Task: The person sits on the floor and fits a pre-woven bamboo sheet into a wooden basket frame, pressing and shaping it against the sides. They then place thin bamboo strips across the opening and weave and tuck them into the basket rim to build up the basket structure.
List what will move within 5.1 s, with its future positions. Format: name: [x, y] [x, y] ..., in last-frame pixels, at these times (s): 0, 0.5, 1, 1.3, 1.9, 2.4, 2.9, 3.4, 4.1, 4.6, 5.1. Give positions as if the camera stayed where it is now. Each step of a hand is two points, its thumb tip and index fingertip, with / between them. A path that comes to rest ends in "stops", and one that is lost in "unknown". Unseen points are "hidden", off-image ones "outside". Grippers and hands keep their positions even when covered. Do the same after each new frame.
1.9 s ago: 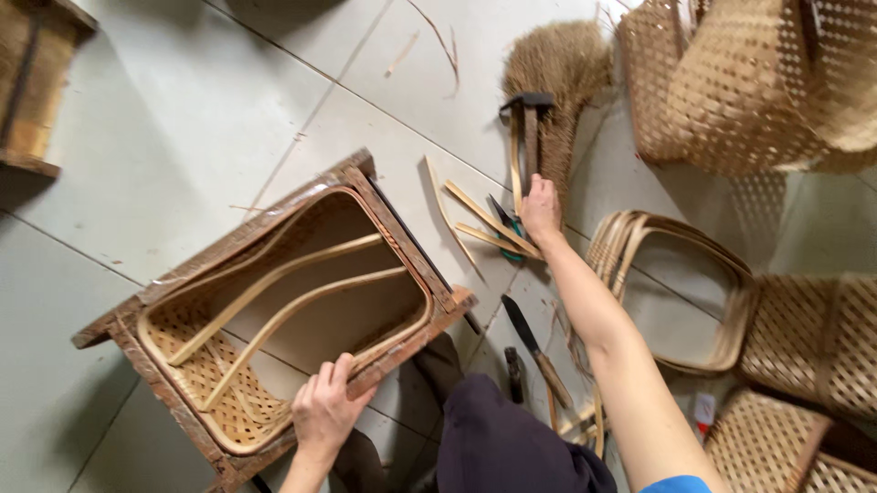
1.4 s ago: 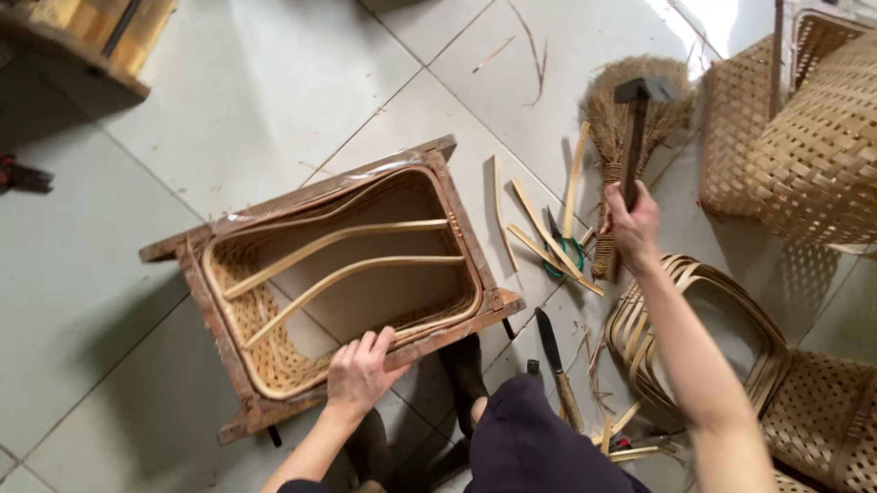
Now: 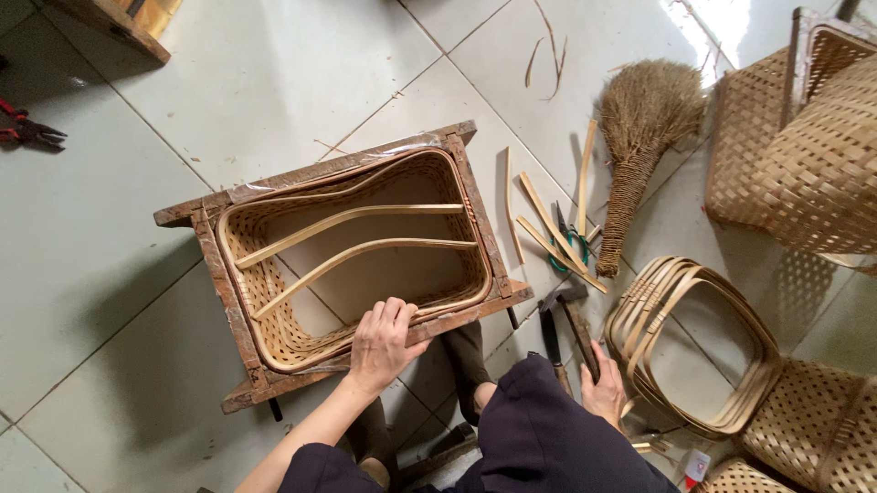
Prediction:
thin bamboo strip: [554, 252] [552, 251] [467, 237] [430, 245] [427, 236] [425, 232] [420, 233] [437, 225] [362, 228] stops
thin bamboo strip: [585, 175] [585, 175] [585, 175] [585, 175] [585, 175] [585, 175] [585, 175] [585, 175] [591, 159] [437, 234] [404, 254]
left hand: [424, 342]/[413, 308] [421, 346]/[411, 315] [422, 342]/[414, 316] [417, 338]/[413, 317] [386, 236]/[386, 228] [373, 184]/[372, 174] [374, 175]/[369, 172] [371, 205]/[367, 179] [397, 353]/[379, 323] [402, 351]/[384, 326] [404, 350]/[386, 329]
right hand: [582, 363]/[594, 336] [517, 223]/[526, 215] [461, 142]/[452, 142] [423, 158]/[419, 162] [404, 163]/[412, 170] [405, 172]/[414, 174] [402, 181]/[407, 179] [395, 188]/[404, 181] [618, 178]/[622, 182] [426, 145]/[421, 133] [389, 175]/[386, 180]

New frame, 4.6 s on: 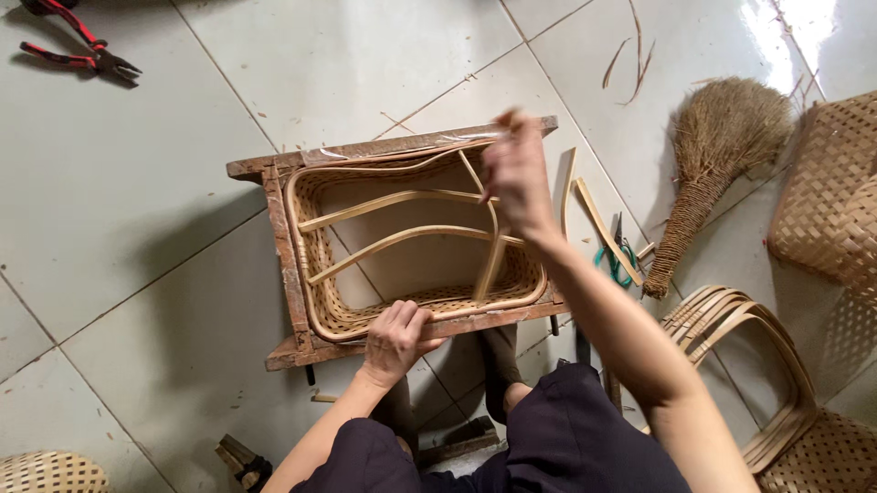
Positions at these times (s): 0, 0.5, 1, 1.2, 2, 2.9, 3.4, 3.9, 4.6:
thin bamboo strip: [500, 233] [456, 246] [468, 245] [466, 246] [462, 244] [456, 228] [457, 232] [456, 243] [459, 233]
left hand: [439, 342]/[425, 315] [442, 342]/[427, 317] [410, 172]/[410, 153] [411, 171]/[409, 155] [409, 154]/[405, 154] [363, 178]/[360, 167] [351, 178]/[352, 168] [355, 183]/[362, 170] [399, 351]/[398, 324]
right hand: [506, 140]/[501, 126] [454, 164]/[450, 168] [445, 173]/[454, 169] [442, 175]/[452, 172] [429, 182]/[439, 179] [389, 158]/[375, 120] [378, 159]/[360, 124] [390, 190]/[369, 145] [435, 327]/[411, 314]

